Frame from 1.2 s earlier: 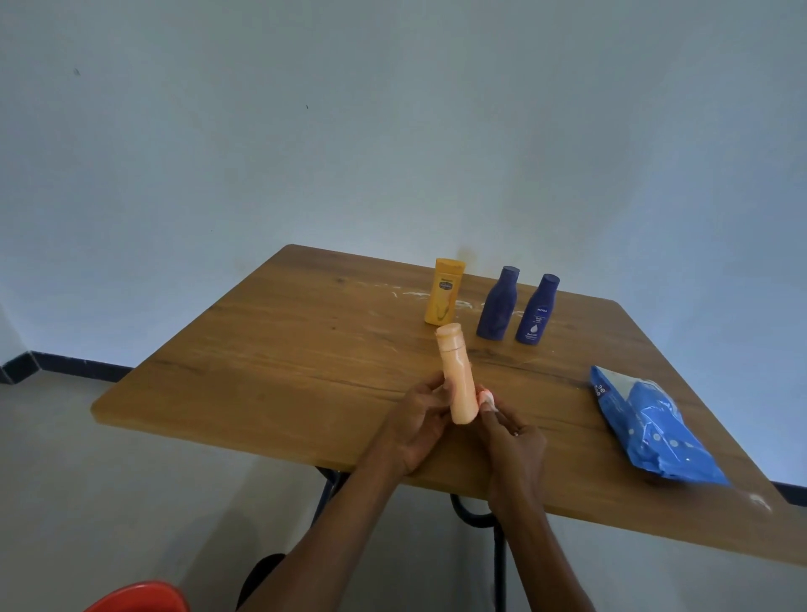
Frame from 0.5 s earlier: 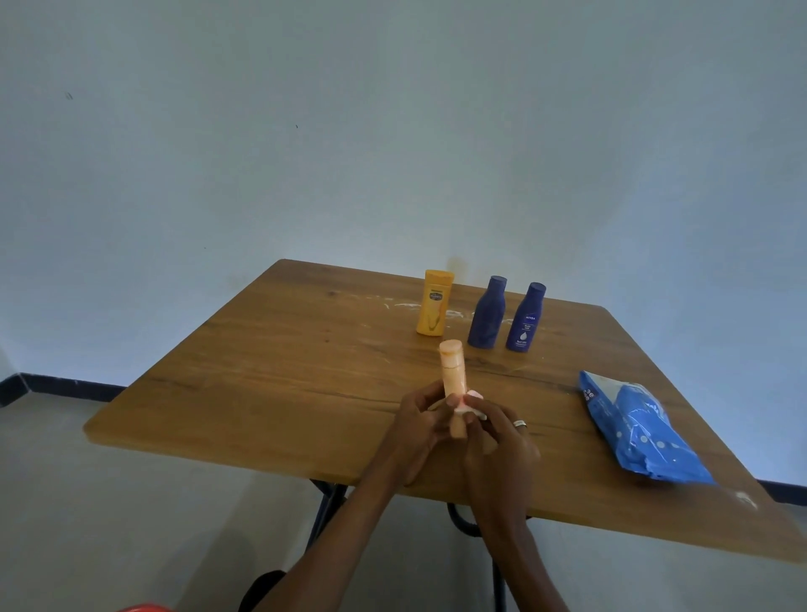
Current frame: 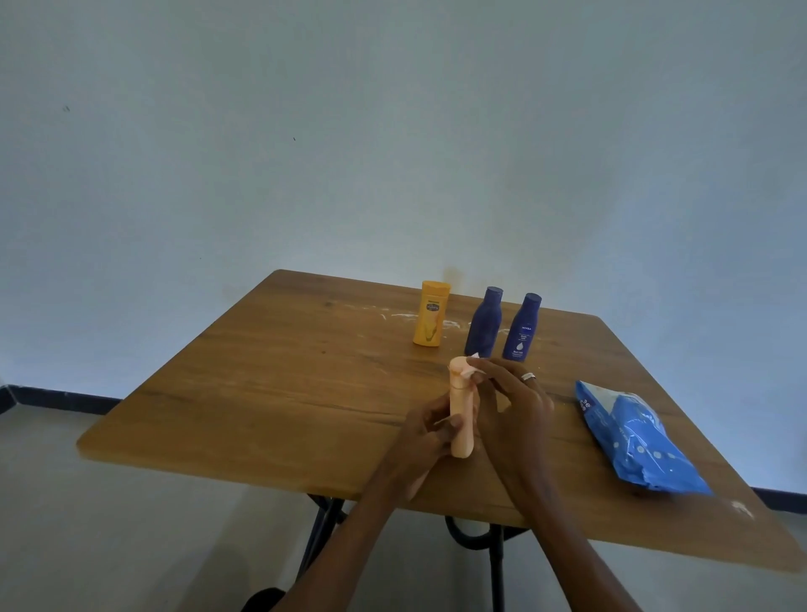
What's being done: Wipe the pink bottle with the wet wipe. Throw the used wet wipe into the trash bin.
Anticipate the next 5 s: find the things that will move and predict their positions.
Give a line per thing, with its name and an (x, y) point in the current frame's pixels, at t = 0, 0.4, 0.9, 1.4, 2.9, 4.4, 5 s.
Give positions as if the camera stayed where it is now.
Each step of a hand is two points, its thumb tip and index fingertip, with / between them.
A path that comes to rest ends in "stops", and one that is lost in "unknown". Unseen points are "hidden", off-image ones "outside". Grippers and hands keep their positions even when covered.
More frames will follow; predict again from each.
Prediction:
pink bottle: (462, 406) (470, 413) (474, 417) (466, 409) (383, 305) stops
crumpled pinkish wet wipe: (472, 367) (485, 368) (472, 362) (482, 402) (463, 391) (486, 377) (516, 315)
left hand: (464, 416)/(467, 397) (469, 424)/(469, 397) (472, 430)/(475, 402) (465, 419)/(468, 395) (382, 314)/(370, 300) (401, 349)/(404, 342) (446, 314)/(438, 312)
right hand: (471, 393)/(477, 365) (491, 363)/(478, 350) (471, 359)/(468, 353) (486, 403)/(485, 396) (465, 385)/(463, 381) (487, 372)/(485, 367) (529, 316)/(514, 311)

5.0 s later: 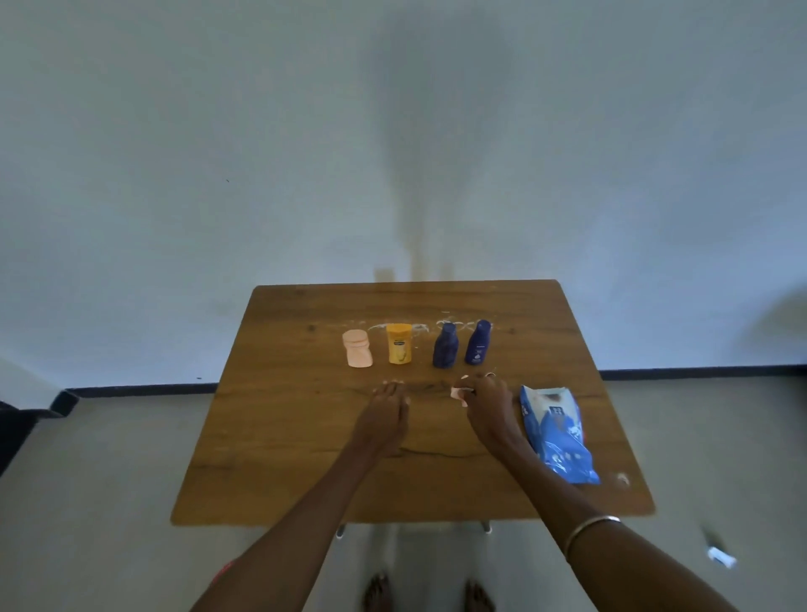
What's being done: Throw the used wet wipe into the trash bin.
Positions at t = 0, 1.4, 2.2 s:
crumpled pinkish wet wipe: (458, 394) (175, 597) (229, 608)
left hand: (404, 398)/(400, 381) outside outside
right hand: (467, 394)/(456, 388) (188, 580)/(177, 594) (232, 600)/outside

